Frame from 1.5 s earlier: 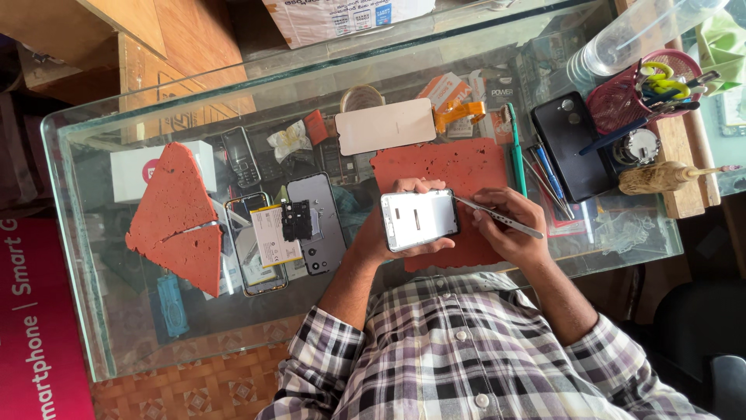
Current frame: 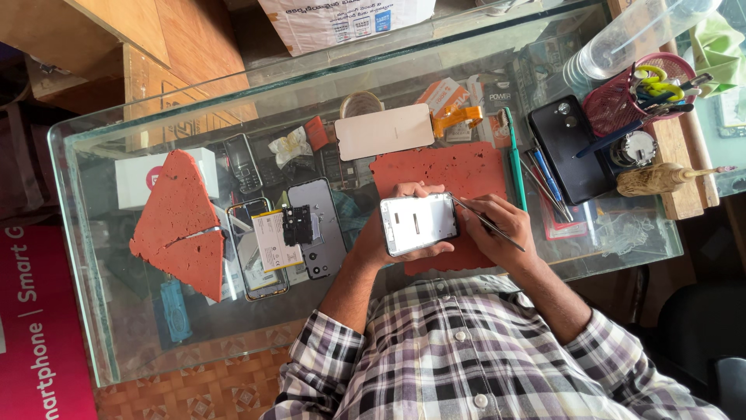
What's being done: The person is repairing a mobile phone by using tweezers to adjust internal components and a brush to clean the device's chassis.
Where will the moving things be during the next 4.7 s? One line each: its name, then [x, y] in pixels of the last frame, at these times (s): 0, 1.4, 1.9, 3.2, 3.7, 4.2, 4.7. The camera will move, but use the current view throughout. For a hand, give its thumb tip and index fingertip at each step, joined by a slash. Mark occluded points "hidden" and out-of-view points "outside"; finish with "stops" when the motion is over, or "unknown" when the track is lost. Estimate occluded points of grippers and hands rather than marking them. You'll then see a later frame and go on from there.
silver phone chassis: [420, 223] [417, 223] [406, 205] [400, 199] [393, 232] stops
metal tweezers: [490, 225] [491, 227] [508, 233] [485, 253] [479, 257] stops
left hand: [450, 252]/[427, 199] [450, 252]/[425, 201] [421, 227]/[402, 162] [405, 201]/[372, 165] [408, 234]/[349, 205] [403, 232]/[349, 204] [401, 231]/[349, 201]
right hand: [466, 215]/[464, 202] [466, 214]/[470, 213] [485, 220]/[485, 220] [460, 242]/[464, 240] [457, 244]/[461, 240] [456, 245]/[458, 238] [455, 245]/[450, 234]

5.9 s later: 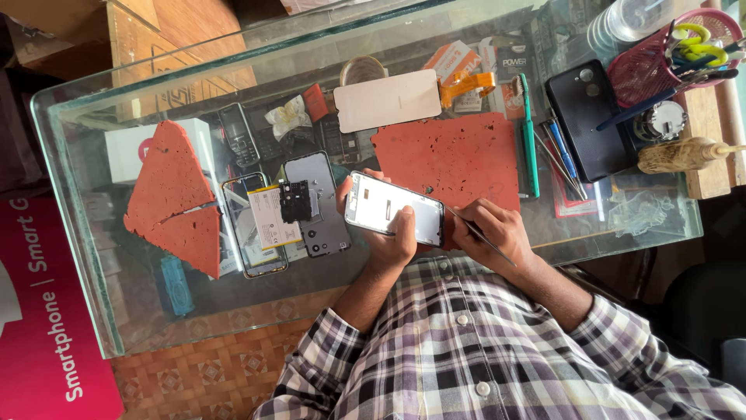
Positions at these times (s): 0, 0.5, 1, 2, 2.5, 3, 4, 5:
left hand: [406, 209]/[350, 178] [406, 207]/[354, 175] [404, 207]/[352, 175] [403, 202]/[353, 166] [402, 203]/[353, 164] [399, 204]/[353, 164] [400, 204]/[354, 163] [411, 214]/[365, 181]

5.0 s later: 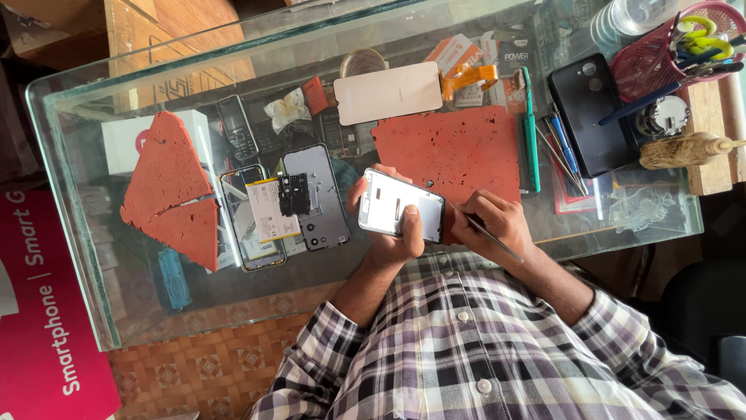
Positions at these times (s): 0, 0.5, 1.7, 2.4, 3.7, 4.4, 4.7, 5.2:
silver phone chassis: [401, 207] [392, 196] [395, 196] [394, 195] [394, 196] [396, 196] [412, 202] [411, 186]
left hand: [410, 210]/[364, 176] [398, 196]/[350, 157] [401, 197]/[353, 157] [401, 197]/[353, 157] [400, 198]/[352, 156] [401, 198]/[355, 158] [407, 191]/[385, 150] [403, 169]/[381, 127]

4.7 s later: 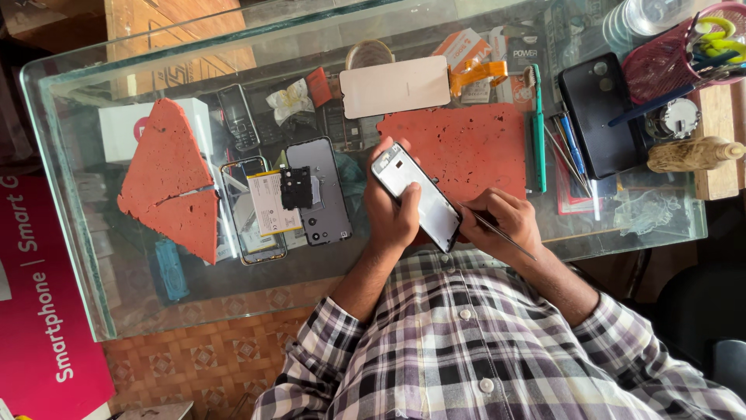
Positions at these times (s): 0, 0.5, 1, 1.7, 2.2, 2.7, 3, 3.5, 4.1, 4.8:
silver phone chassis: [416, 197] [415, 181] [413, 180] [413, 180] [412, 180] [412, 180] [413, 180] [415, 180] [415, 182] [414, 187]
metal tweezers: [499, 231] [497, 235] [488, 232] [490, 233] [480, 227] [481, 223] [481, 223] [484, 230] [511, 235] [474, 220]
left hand: [411, 186]/[389, 143] [407, 163]/[385, 119] [406, 163]/[390, 122] [404, 163]/[390, 123] [404, 162]/[390, 122] [406, 162]/[389, 122] [406, 162]/[390, 122] [407, 164]/[393, 125] [407, 165]/[392, 126] [408, 181]/[391, 137]
right hand: [462, 211]/[469, 206] [464, 215]/[471, 212] [461, 212]/[467, 210] [460, 211]/[466, 209] [454, 206]/[457, 199] [452, 202]/[458, 200] [452, 200]/[455, 194] [456, 207]/[464, 206] [476, 216]/[478, 211] [454, 204]/[454, 193]

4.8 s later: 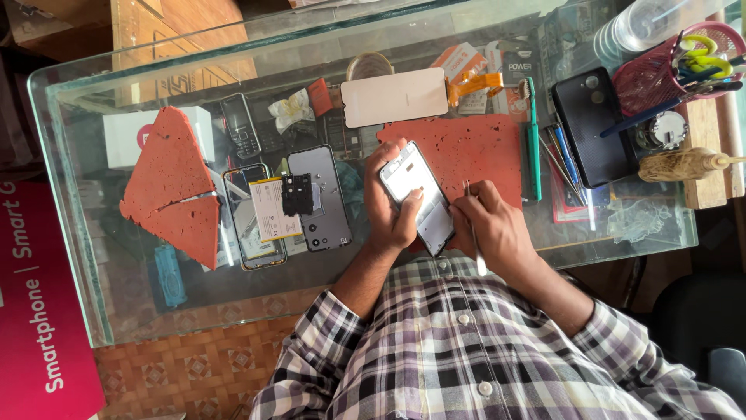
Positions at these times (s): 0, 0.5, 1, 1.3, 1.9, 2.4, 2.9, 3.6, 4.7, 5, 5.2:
silver phone chassis: [417, 197] [416, 196] [419, 198] [418, 198] [421, 192] [433, 183] stops
metal tweezers: [474, 230] [479, 226] [482, 234] [476, 233] [529, 227] [509, 188] [502, 127] [487, 117] [483, 120] [496, 131] [495, 144]
left hand: [411, 191]/[395, 149] [411, 188]/[392, 145] [413, 190]/[394, 147] [412, 190]/[393, 146] [413, 177]/[394, 137] [425, 160]/[422, 115] stops
right hand: [455, 215]/[455, 203] [463, 213]/[470, 206] [459, 220]/[463, 209] [460, 223]/[466, 212] [502, 204]/[502, 189] [478, 184]/[480, 175] [470, 132]/[493, 117] [466, 125]/[478, 111] [464, 124]/[477, 116] [463, 135]/[476, 129] [465, 147]/[479, 143]

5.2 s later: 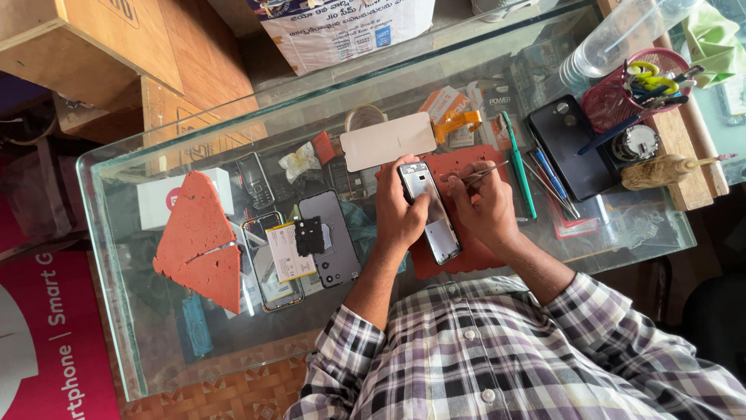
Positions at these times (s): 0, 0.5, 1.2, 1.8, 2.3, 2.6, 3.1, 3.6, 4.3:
metal tweezers: [479, 174] [493, 210] [501, 236] [496, 235] [496, 233] [511, 173] [505, 189] stops
green toothbrush: [519, 165] [519, 165] [519, 165] [519, 165] [519, 165] [519, 165] [516, 149] [515, 178] [491, 260]
right hand: [454, 180]/[465, 175] [470, 214]/[481, 209] [480, 243]/[490, 237] [482, 240]/[490, 235] [478, 240]/[486, 234] [511, 199]/[519, 184] [513, 152]/[522, 151] [503, 179]/[511, 172] [496, 272]/[471, 237]

